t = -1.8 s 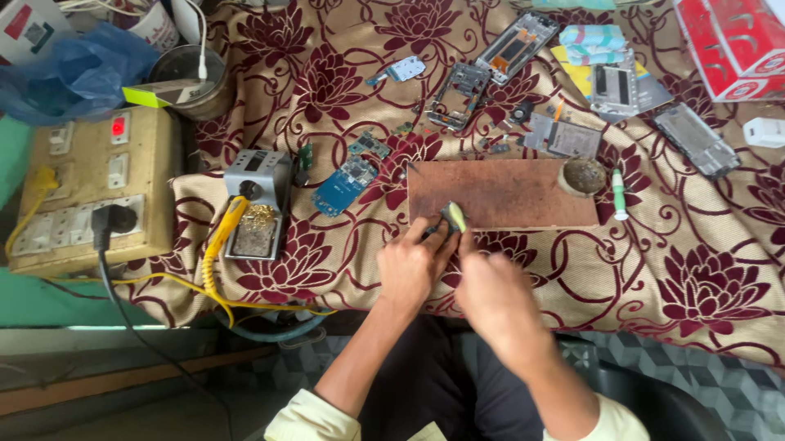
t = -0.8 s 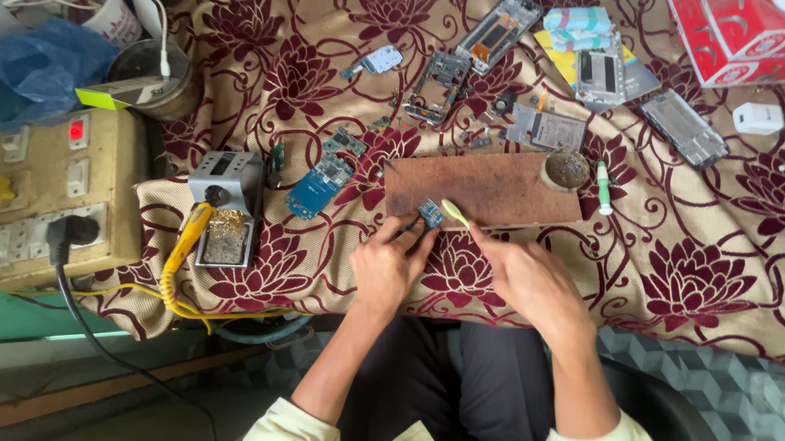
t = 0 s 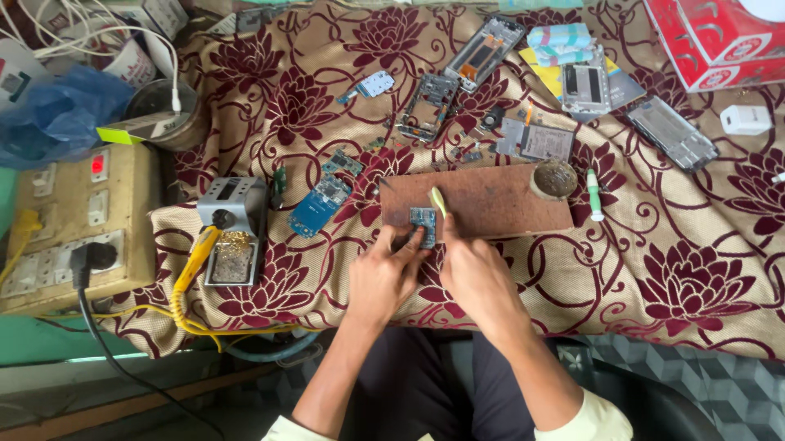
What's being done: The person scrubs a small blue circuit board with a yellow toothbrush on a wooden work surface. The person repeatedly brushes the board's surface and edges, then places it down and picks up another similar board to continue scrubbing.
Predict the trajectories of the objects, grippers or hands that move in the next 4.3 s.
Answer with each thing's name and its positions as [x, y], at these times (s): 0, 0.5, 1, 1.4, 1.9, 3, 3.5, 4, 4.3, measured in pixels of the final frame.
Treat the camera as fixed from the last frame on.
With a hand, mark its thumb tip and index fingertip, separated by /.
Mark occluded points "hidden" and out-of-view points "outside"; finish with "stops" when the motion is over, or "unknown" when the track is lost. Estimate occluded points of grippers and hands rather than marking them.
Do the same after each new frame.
yellow toothbrush: [445, 214] [434, 221] [434, 216] [445, 256] [445, 257] [430, 250] [429, 245] [431, 243] [439, 255]
left hand: [426, 253]/[422, 229] [423, 251]/[420, 230] [419, 250]/[417, 232] [425, 251]/[415, 235] [425, 251]/[416, 235] [421, 256]/[415, 245] [420, 253]/[414, 245] stops
right hand: [448, 256]/[453, 211] [444, 261]/[445, 217] [442, 258]/[442, 216] [458, 305]/[456, 257] [460, 308]/[459, 262] [444, 295]/[439, 249] [447, 281]/[437, 246] [451, 274]/[436, 236] [457, 304]/[447, 255]

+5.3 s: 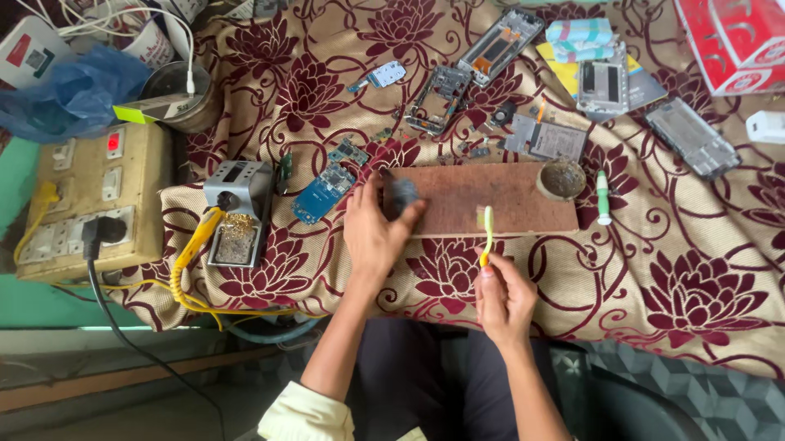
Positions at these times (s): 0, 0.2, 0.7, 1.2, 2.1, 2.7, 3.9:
yellow toothbrush: [487, 249] [493, 247] [505, 251] [494, 250] [494, 242] [495, 194] [468, 197]
small blue rectangular circuit board: [401, 196] [376, 191] [389, 205] [324, 230] [353, 238] [446, 211] [292, 250]
left hand: [420, 208]/[373, 178] [386, 195]/[363, 168] [380, 211]/[375, 195] [319, 238]/[310, 219] [352, 249]/[348, 237] [421, 225]/[424, 202] [284, 258]/[294, 278]
right hand: [484, 269]/[477, 250] [491, 270]/[483, 250] [497, 271]/[489, 259] [483, 267]/[481, 262] [466, 262]/[476, 263] [470, 219]/[476, 200] [452, 212]/[454, 222]

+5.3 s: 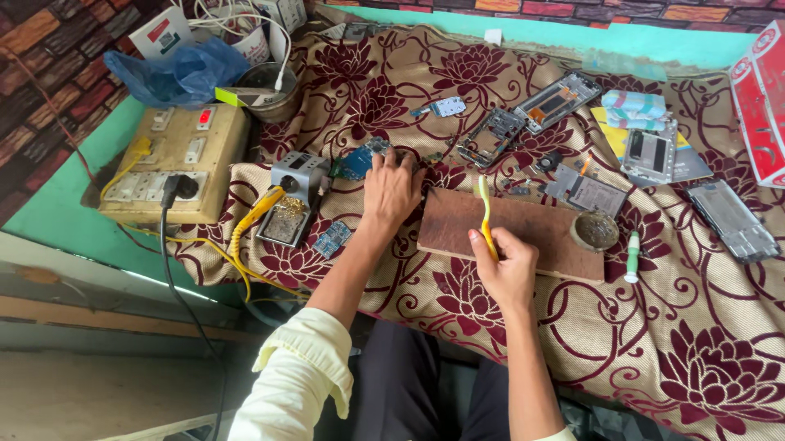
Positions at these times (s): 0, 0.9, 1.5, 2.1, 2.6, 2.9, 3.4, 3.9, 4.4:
yellow toothbrush: [486, 220] [518, 217] [494, 221] [465, 247] [473, 240] [500, 248] [469, 240] [472, 236] [488, 250]
left hand: [421, 173]/[406, 158] [440, 218]/[433, 198] [439, 240]/[431, 214] [440, 238]/[435, 216] [446, 239]/[440, 223] [456, 252]/[442, 217] [456, 253]/[447, 222] stops
right hand: [474, 232]/[478, 244] [510, 236]/[494, 230] [496, 239]/[501, 219] [478, 280]/[478, 258] [478, 261]/[478, 248] [498, 276]/[508, 243] [475, 262]/[474, 239] [477, 254]/[472, 228] [494, 272]/[500, 245]

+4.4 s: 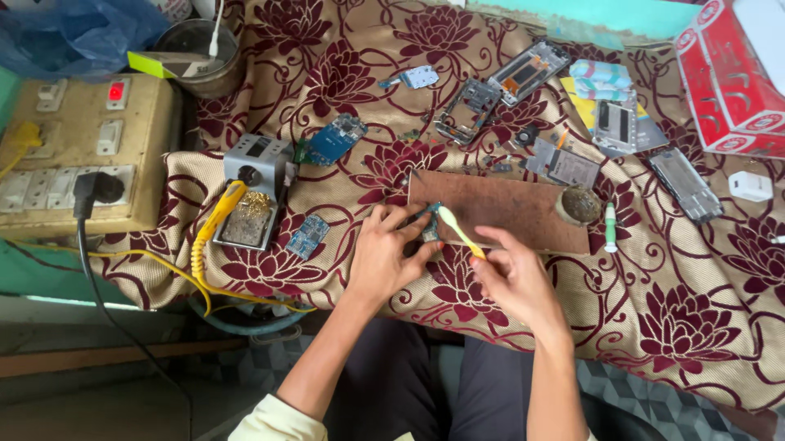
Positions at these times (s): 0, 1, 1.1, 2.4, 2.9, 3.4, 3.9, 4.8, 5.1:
yellow toothbrush: [466, 240] [456, 236] [450, 225] [447, 230] [454, 234] [456, 242] [452, 245] [459, 226] [458, 220]
right hand: [477, 264]/[478, 233] [462, 264]/[455, 240] [461, 259]/[454, 240] [453, 249]/[446, 222] [469, 265]/[461, 241] [473, 276]/[460, 247] [465, 276]/[455, 248] [469, 251]/[458, 226] [472, 256]/[461, 234]

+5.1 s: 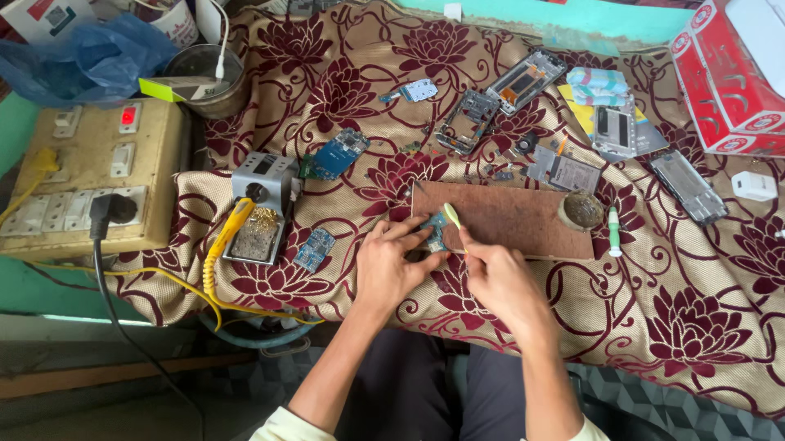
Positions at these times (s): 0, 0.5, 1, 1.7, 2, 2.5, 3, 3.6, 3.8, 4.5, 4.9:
yellow toothbrush: [461, 229] [455, 241] [460, 244] [455, 231] [453, 243] [456, 246] [447, 242] [449, 256] [452, 254] [449, 241] [451, 249]
left hand: [442, 259]/[428, 230] [442, 261]/[427, 231] [440, 261]/[425, 231] [442, 263]/[427, 233] [441, 260]/[426, 231] [439, 270]/[429, 239] [437, 269]/[428, 238] [439, 268]/[428, 239] [438, 269]/[429, 239] [437, 270]/[435, 248] [438, 267]/[432, 252]
right hand: [476, 264]/[464, 243] [474, 269]/[461, 259] [470, 269]/[458, 250] [468, 256]/[458, 241] [474, 275]/[457, 254] [466, 268]/[455, 249] [458, 283]/[450, 245] [464, 301]/[453, 259] [464, 295]/[455, 256] [465, 284]/[452, 243] [467, 288]/[456, 253]

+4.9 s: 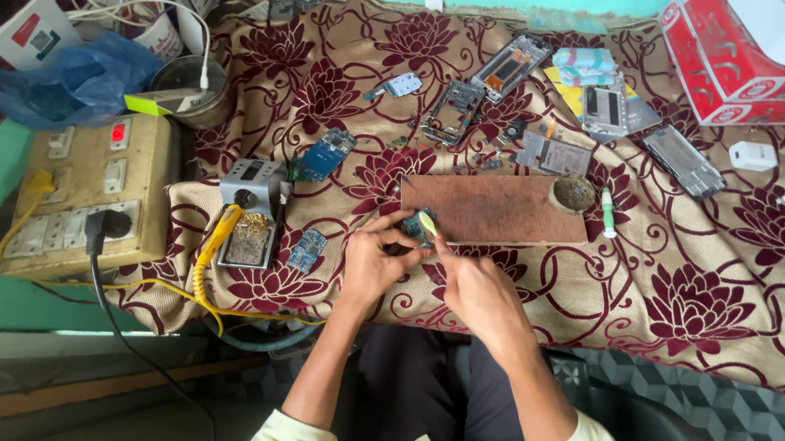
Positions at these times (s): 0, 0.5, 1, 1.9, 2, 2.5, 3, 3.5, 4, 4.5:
yellow toothbrush: [437, 236] [436, 247] [427, 220] [465, 232] [465, 228] [448, 230] [456, 228] [443, 235] [435, 243] [436, 240]
small blue-green notched circuit board: [416, 229] [415, 223] [413, 230] [423, 244] [423, 244] [433, 255] [430, 254] [412, 230] stops
left hand: [424, 256]/[418, 242] [424, 254]/[413, 242] [424, 257]/[413, 244] [423, 277]/[417, 216] [425, 277]/[403, 196] [428, 285]/[420, 219] [427, 286]/[417, 218] [413, 261]/[377, 190] [420, 262]/[388, 198] [425, 262]/[404, 209]
right hand: [455, 275]/[442, 240] [454, 287]/[443, 252] [442, 255]/[432, 226] [449, 251]/[460, 235] [444, 251]/[458, 242] [434, 255]/[438, 238] [445, 255]/[440, 236] [453, 253]/[441, 238] [441, 269]/[448, 231] [444, 263]/[441, 237]

